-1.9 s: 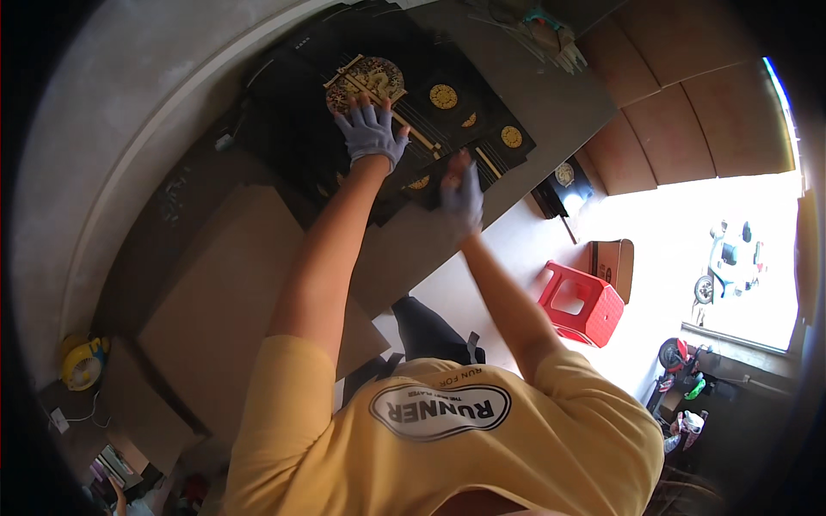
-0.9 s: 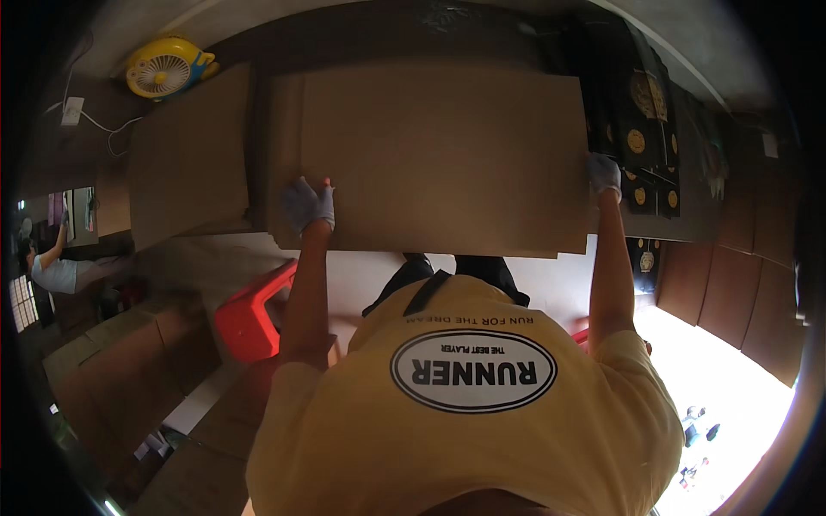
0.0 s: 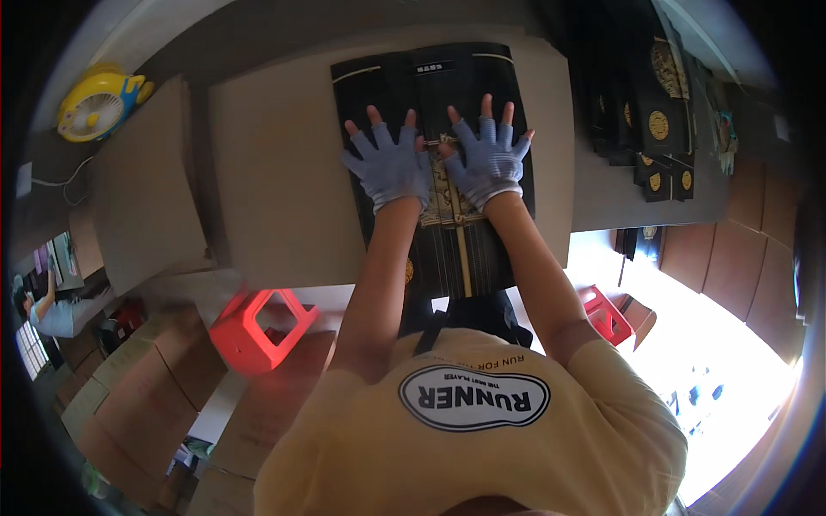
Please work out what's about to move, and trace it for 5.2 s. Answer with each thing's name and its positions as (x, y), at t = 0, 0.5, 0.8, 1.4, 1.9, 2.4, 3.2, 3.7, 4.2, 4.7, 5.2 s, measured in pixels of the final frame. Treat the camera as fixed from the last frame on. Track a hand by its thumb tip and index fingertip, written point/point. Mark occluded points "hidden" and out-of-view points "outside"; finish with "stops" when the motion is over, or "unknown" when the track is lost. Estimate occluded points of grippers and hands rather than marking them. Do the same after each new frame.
black and gold printed cardboard sheet: (436, 157) (434, 151) (432, 152) (426, 165) (441, 164) (441, 159) (620, 99) (631, 50) (664, 59) stops
black and gold printed cardboard sheet: (290, 174) (290, 174) (290, 174) (290, 174) (290, 174) (290, 174) (290, 174) (290, 174) (390, 131) (416, 143) (448, 152)
left hand: (417, 142)/(409, 111) (416, 151)/(413, 117) (446, 190)/(433, 153) (478, 229)/(459, 192) (463, 228)/(451, 190) (456, 220)/(445, 185) (609, 177)/(622, 139) (642, 103)/(639, 70) (523, 179)/(527, 149) (272, 192)/(252, 196) (423, 153)/(399, 118)
right hand: (445, 145)/(454, 106) (435, 156)/(443, 116) (442, 150)/(444, 114) (299, 190)/(294, 169) (471, 73)/(476, 34) (489, 285)/(497, 246) (653, 205)/(661, 188) (630, 193)/(644, 180) (528, 158)/(550, 135) (596, 123)/(595, 119) (496, 110)/(507, 73)

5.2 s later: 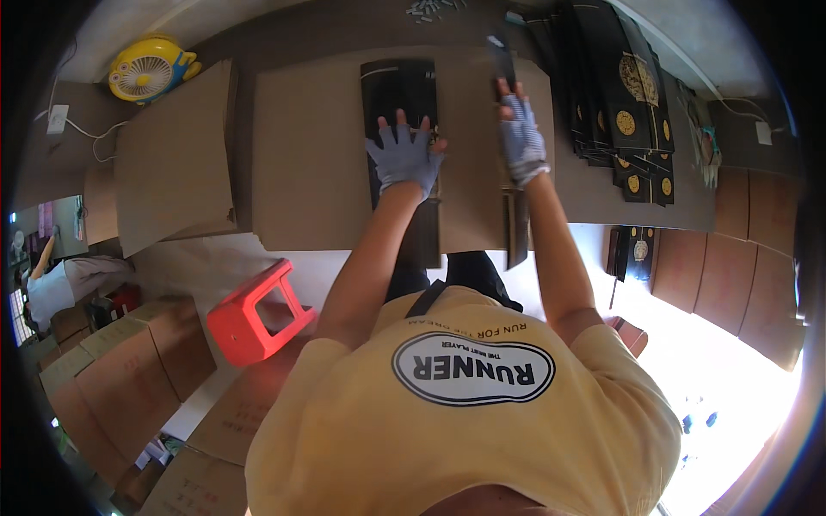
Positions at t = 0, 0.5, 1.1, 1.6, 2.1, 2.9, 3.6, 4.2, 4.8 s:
black and gold printed cardboard sheet: (452, 155) (437, 148) (441, 144) (441, 153) (436, 147) (435, 156) (521, 129) (605, 76) (606, 79)
left hand: (432, 145)/(415, 116) (416, 138)/(412, 112) (433, 153)/(428, 125) (446, 202)/(440, 171) (452, 200)/(443, 170) (476, 223)/(459, 190) (532, 196)/(528, 160) (605, 114)/(613, 90) (588, 100)/(600, 88)
right hand: (491, 110)/(500, 84) (447, 136)/(457, 109) (443, 142)/(453, 113) (465, 74)/(472, 50) (451, 168)/(443, 154) (374, 301)/(357, 292) (568, 200)/(570, 176) (638, 154)/(637, 144) (589, 156)/(599, 135)

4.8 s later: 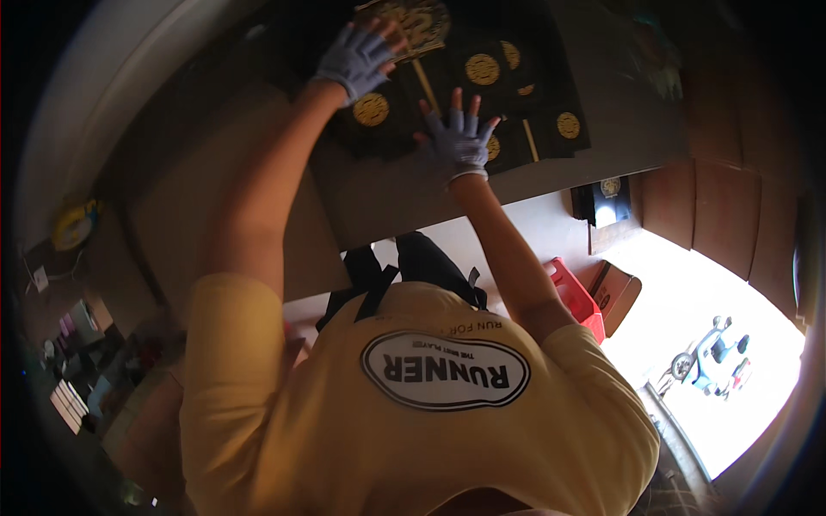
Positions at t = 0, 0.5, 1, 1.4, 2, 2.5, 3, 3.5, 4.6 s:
black and gold printed cardboard sheet: (400, 23) (409, 12) stops
black and gold printed cardboard sheet: (200, 193) (200, 193) (214, 233) (233, 225) (234, 234) (231, 224) (229, 224) (256, 230) (199, 254)
left hand: (389, 63)/(403, 37) (379, 234)/(389, 207) (287, 285)/(284, 263) (191, 251)/(178, 254) (238, 208)/(219, 189) (227, 211)/(214, 194) (229, 214)/(215, 197) (225, 213)/(211, 196) (292, 252)/(270, 229)
right hand: (414, 135)/(423, 101) (426, 124)/(439, 91) (327, 181)/(358, 157) (381, 135)/(398, 123) (228, 199)/(225, 167) (248, 210)/(243, 180) (242, 215)/(237, 184) (246, 210)/(237, 180) (197, 275)/(192, 277)

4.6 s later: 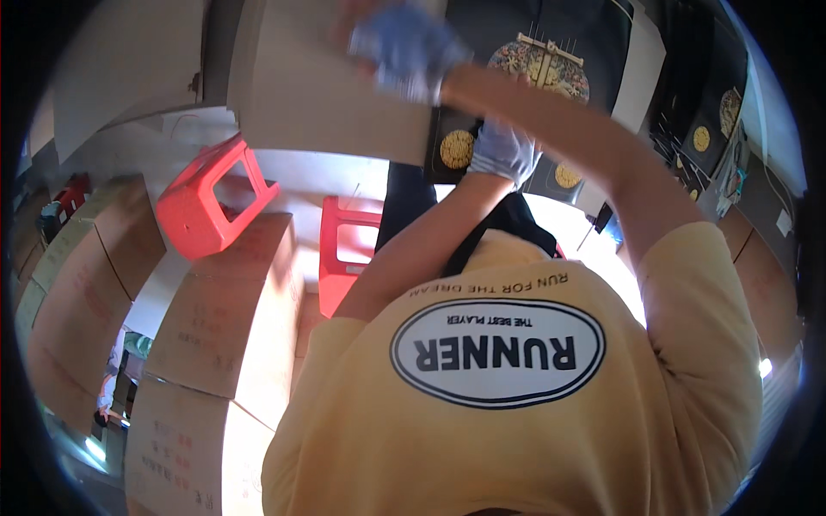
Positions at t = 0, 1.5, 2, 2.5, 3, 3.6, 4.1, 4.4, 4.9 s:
black and gold printed cardboard sheet: (539, 64) (539, 73) (544, 70) (580, 80) (721, 108) (722, 98) (732, 118) stops
black and gold printed cardboard sheet: (323, 90) (323, 90) (323, 90) (323, 90) (323, 90) (323, 90) (323, 90) (511, 27) (514, 51)
left hand: (542, 142)/(540, 100) (517, 142)/(526, 99) (516, 135)/(532, 94) (536, 132)/(551, 91) (694, 117)/(701, 90) (706, 113)/(710, 84) (649, 99)/(645, 92) (463, 117)/(458, 109) (332, 17)/(310, 14)
right hand: (383, 60)/(351, 54) outside (541, 177)/(582, 157) (592, 168)/(602, 151) (700, 156)/(712, 155) (649, 186)/(674, 180) (622, 131)/(639, 118) (595, 114)/(621, 108) (656, 124)/(658, 125)

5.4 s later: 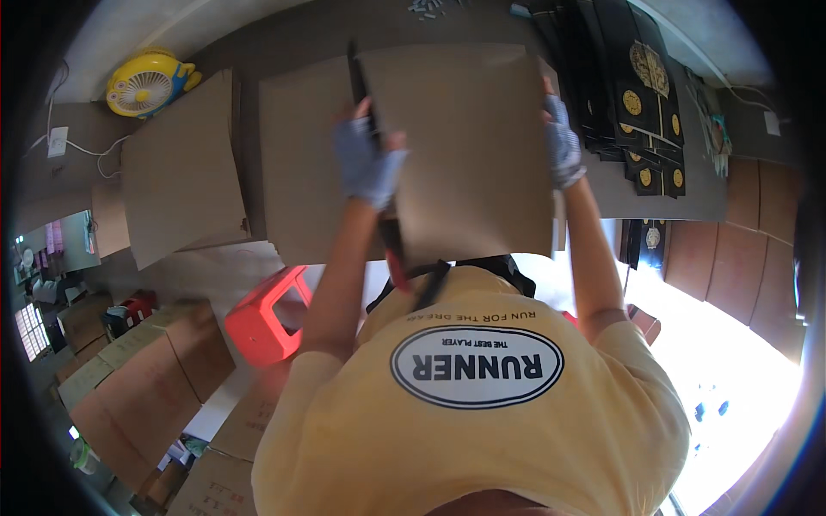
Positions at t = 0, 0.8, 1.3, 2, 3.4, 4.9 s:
black and gold printed cardboard sheet: (458, 148) (447, 165) (446, 163) (446, 161) (461, 150) (466, 155)
left hand: (397, 133)/(370, 109) (426, 134)/(420, 112) (430, 136)/(424, 113) (464, 209)/(456, 179) (496, 218)/(483, 189) (410, 103)/(399, 80)
right hand: (539, 112)/(542, 83) (447, 140)/(454, 112) (448, 143)/(453, 113) (466, 170)/(466, 140) (351, 190)/(330, 167) (514, 208)/(517, 173)

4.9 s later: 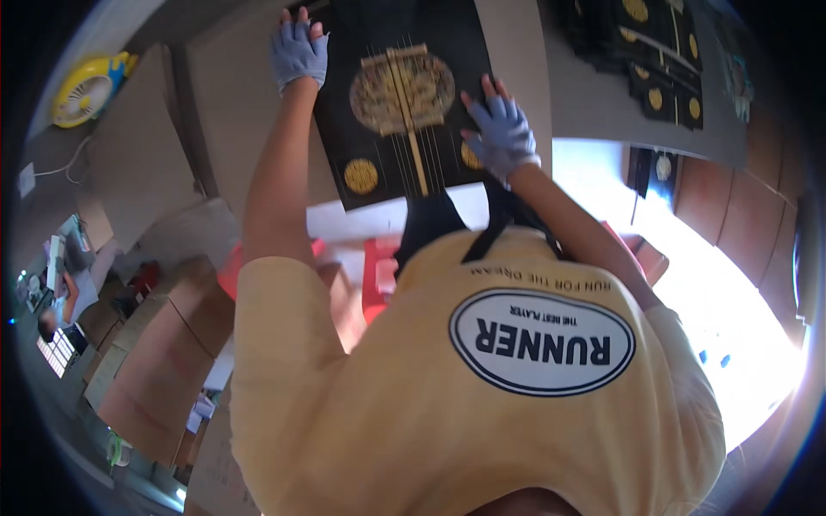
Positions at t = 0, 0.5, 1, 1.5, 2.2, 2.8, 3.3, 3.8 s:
black and gold printed cardboard sheet: (399, 77) (399, 76) (397, 76) (449, 40) (622, 2) outside stops
left hand: (322, 34)/(307, 13) (354, 127)/(319, 100) (347, 107)/(321, 95) (351, 67)/(355, 58) outside outside outside (531, 60)/(544, 24)
right hand: (466, 134)/(464, 92) (510, 167)/(537, 131) (486, 154)/(522, 138) (536, 146)/(550, 119) (595, 101)/(610, 80) (578, 16)/outside unknown

